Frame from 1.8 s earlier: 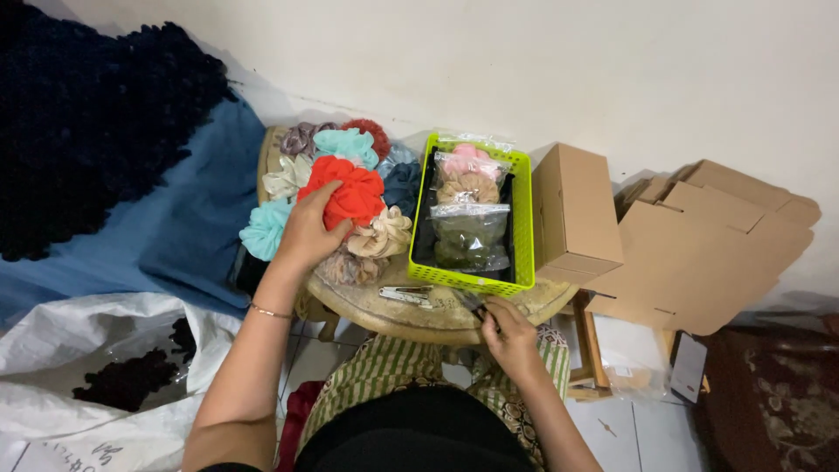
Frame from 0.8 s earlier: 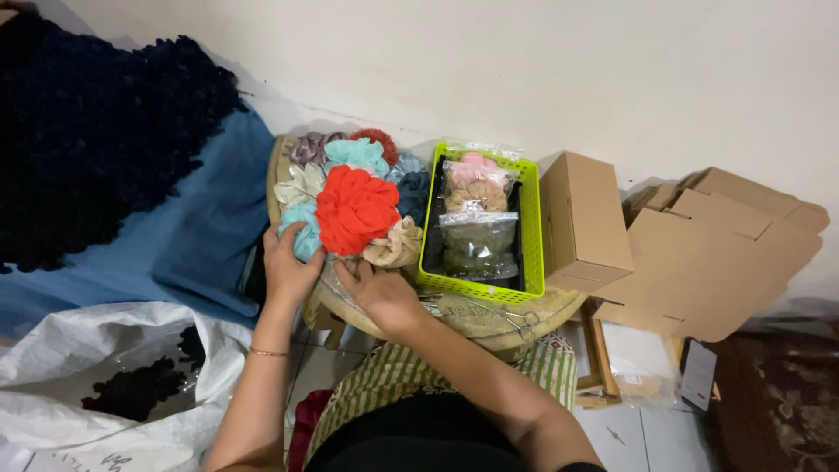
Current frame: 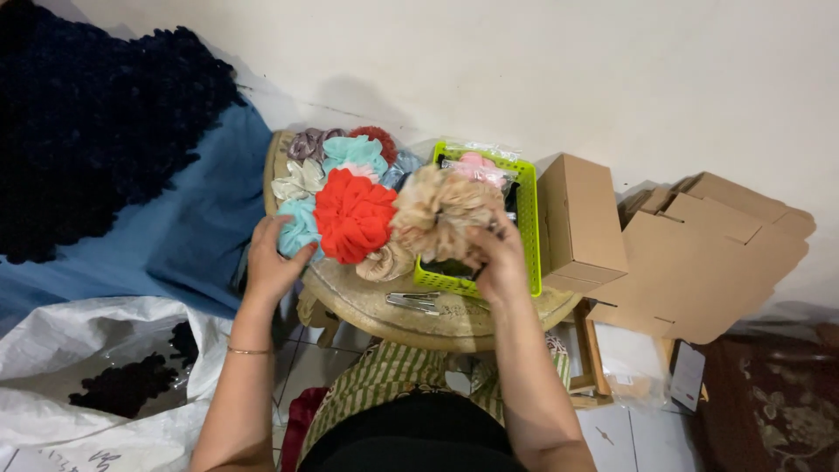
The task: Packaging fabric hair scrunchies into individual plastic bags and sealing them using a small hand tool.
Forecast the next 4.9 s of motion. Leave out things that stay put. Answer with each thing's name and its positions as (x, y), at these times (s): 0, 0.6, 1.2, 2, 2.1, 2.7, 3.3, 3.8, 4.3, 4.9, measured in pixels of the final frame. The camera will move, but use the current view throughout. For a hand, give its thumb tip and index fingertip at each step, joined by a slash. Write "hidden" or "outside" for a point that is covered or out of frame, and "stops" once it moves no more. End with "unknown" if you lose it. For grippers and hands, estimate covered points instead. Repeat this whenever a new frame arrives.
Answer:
mint green chiffon scrunchie: (298, 227) (272, 182) (396, 215) (508, 290) (505, 285) (526, 317) (542, 319) (543, 319) (537, 320) (535, 319)
beige patterned scrunchie: (444, 215) (481, 211) (457, 207) (418, 199) stops
small black thread snips: hidden (498, 275) (504, 298) (515, 337) (527, 355) (529, 357) (532, 360) (521, 353) (548, 353) (536, 362)
left hand: (317, 241)/(293, 217) (251, 207)/(237, 196) (362, 239)/(357, 231) (493, 318)/(498, 292) (472, 321)/(491, 276) (493, 344)/(501, 325) (490, 353)/(517, 316) (500, 356)/(514, 330) (494, 353)/(508, 323) (492, 341)/(507, 327)
right hand: (466, 223)/(473, 196) (502, 231)/(516, 202) (441, 216)/(442, 190) (470, 315)/(482, 299) (481, 353)/(505, 295) (540, 402)/(524, 358) (515, 373)/(510, 340) (516, 357)/(515, 343) (531, 358)/(529, 334) (514, 368)/(508, 345)

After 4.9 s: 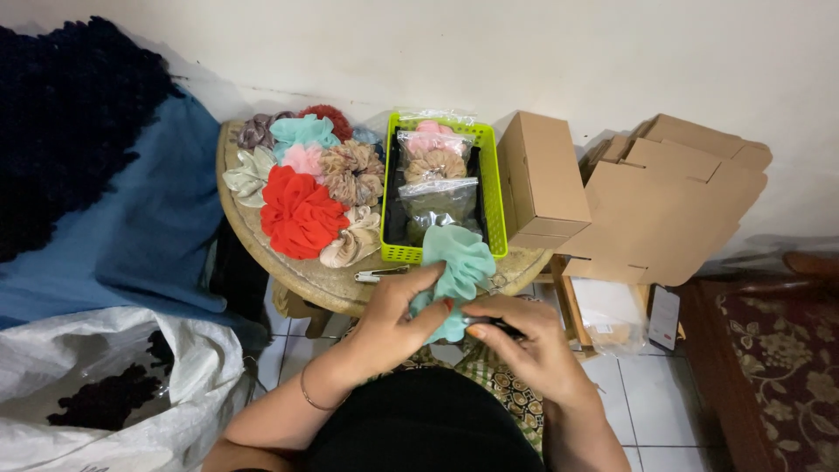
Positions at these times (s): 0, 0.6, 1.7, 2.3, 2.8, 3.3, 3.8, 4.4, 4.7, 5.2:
small black thread snips: (490, 323) (501, 317) (486, 316) (481, 304) (495, 312) (488, 314) (482, 307) (502, 306) (483, 310) (478, 299)
left hand: (445, 308)/(458, 293) (450, 315)/(450, 298) (442, 299)/(452, 293) (438, 301)/(451, 273) (437, 300)/(458, 286) (447, 299)/(451, 297) (445, 300)/(459, 291) (438, 303)/(449, 291) (450, 301)/(464, 287) (437, 294)/(449, 286)
right hand: (469, 332)/(462, 311) (475, 317)/(471, 300) (466, 333)/(465, 303) (470, 310)/(466, 285) (476, 321)/(474, 293) (469, 326)/(467, 295) (468, 315)/(463, 286) (486, 315)/(482, 285) (464, 321)/(465, 292) (464, 309)/(459, 281)

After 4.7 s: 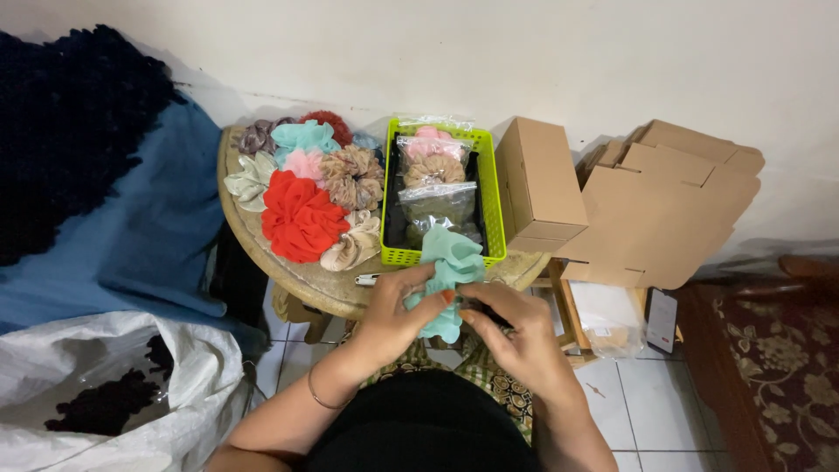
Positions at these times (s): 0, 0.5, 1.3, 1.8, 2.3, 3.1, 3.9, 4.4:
mint green chiffon scrunchie: (446, 278) (438, 281) (419, 281) (416, 283) (414, 278) (412, 283) (415, 280) (417, 277)
small black thread snips: (481, 308) (477, 297) (462, 300) (452, 304) (443, 308) (450, 302) (447, 301) (477, 295)
left hand: (449, 299)/(462, 285) (436, 292)/(447, 284) (410, 289)/(424, 267) (409, 297)/(418, 273) (405, 296)/(422, 278) (405, 293)/(420, 274) (410, 294)/(424, 272) (401, 291)/(417, 270)
right hand: (462, 319)/(464, 290) (463, 307)/(458, 279) (452, 297)/(440, 278) (440, 295)/(429, 289) (437, 310)/(424, 297) (443, 296)/(431, 284) (436, 299)/(425, 286) (459, 293)/(452, 275)

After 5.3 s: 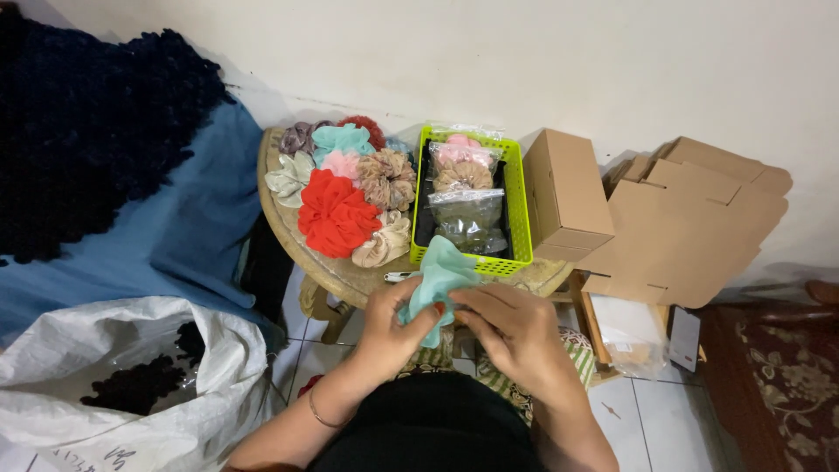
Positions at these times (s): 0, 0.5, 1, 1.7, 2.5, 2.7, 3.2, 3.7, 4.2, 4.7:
mint green chiffon scrunchie: (440, 285) (437, 277) (442, 283) (443, 284) (447, 297) (448, 291) (450, 290) (452, 291) (447, 300) (449, 299)
small black thread snips: (467, 311) (475, 318) (485, 320) (484, 319) (487, 309) (483, 315) (481, 323) (477, 324) (493, 320) (485, 331)
left hand: (437, 311)/(443, 302) (437, 325)/(436, 291) (436, 315)/(441, 299) (430, 312)/(437, 299) (436, 313)/(448, 315) (430, 310)/(444, 320) (440, 305)/(445, 318) (438, 309)/(453, 323) (436, 313)/(441, 328) (440, 309)/(447, 328)
right hand: (461, 318)/(456, 296) (460, 322)/(457, 300) (472, 333)/(466, 306) (472, 330)/(467, 300) (469, 308)/(455, 290) (468, 315)/(456, 297) (464, 327)/(453, 311) (465, 326)/(456, 314) (479, 322)/(470, 308) (472, 336)/(457, 320)

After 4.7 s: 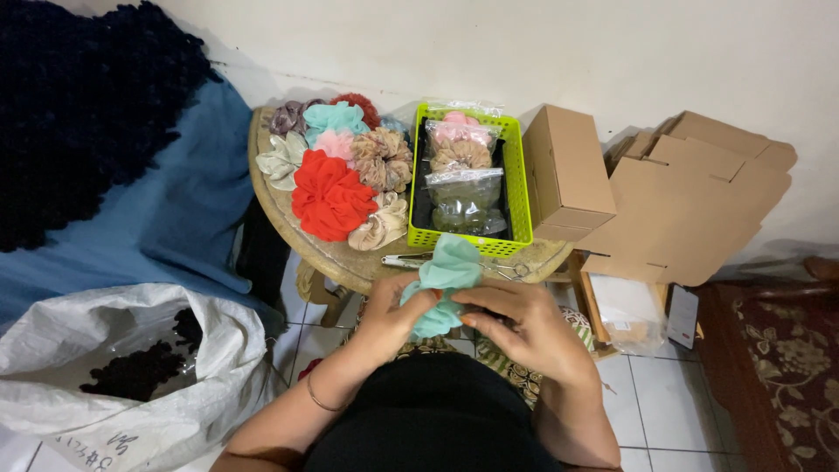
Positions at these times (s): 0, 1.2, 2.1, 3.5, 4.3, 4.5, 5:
small black thread snips: (482, 312) (461, 323) (507, 294) (495, 299) (484, 291) (489, 291) (502, 291)
left hand: (436, 291)/(443, 310) (436, 302)/(457, 279) (438, 293)/(453, 273) (431, 297)/(447, 277) stops
right hand: (469, 317)/(453, 302) (458, 334)/(450, 311) (486, 291)/(480, 273) (481, 303)/(470, 282) (469, 291)/(461, 276) (473, 283)/(467, 272) (468, 288)/(456, 279)

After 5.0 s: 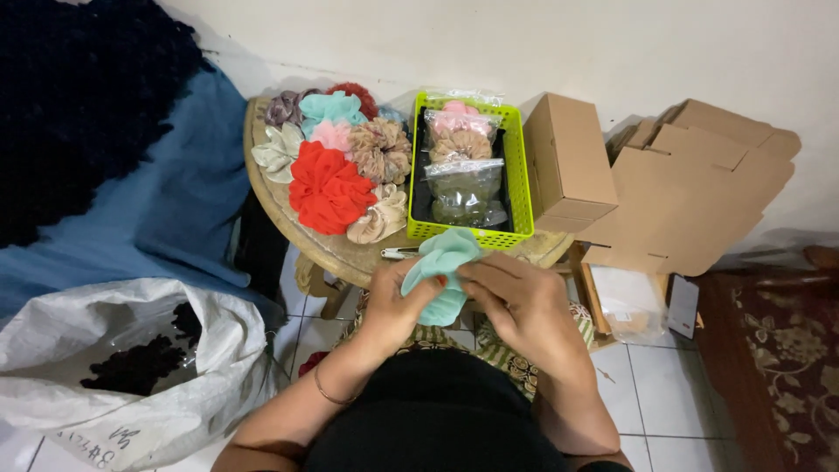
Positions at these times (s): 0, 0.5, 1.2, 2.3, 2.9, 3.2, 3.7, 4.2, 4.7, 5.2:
mint green chiffon scrunchie: (442, 274) (440, 272) (446, 262) (447, 242) (438, 238) (427, 233) (457, 255) (455, 257) (458, 257) (465, 268)
small black thread snips: (502, 284) (517, 284) (507, 291) hidden (520, 281) (510, 285) (493, 292) (489, 300) (505, 286) hidden
left hand: (436, 278)/(450, 276) (433, 273)/(448, 267) (437, 277)/(441, 267) (450, 260)/(451, 248) (430, 246)/(444, 242) (429, 261)/(429, 236) (447, 286)/(459, 258) (453, 259)/(457, 254) (455, 276)/(464, 231) (463, 272)/(462, 233)
right hand: (468, 281)/(456, 272) (498, 288)/(491, 267) (487, 292)/(483, 268) (495, 271)/(482, 260) (497, 284)/(498, 262) (474, 292)/(468, 283) (477, 289)/(473, 269) (481, 302)/(470, 280) (484, 273)/(479, 257) (490, 268)/(478, 261)

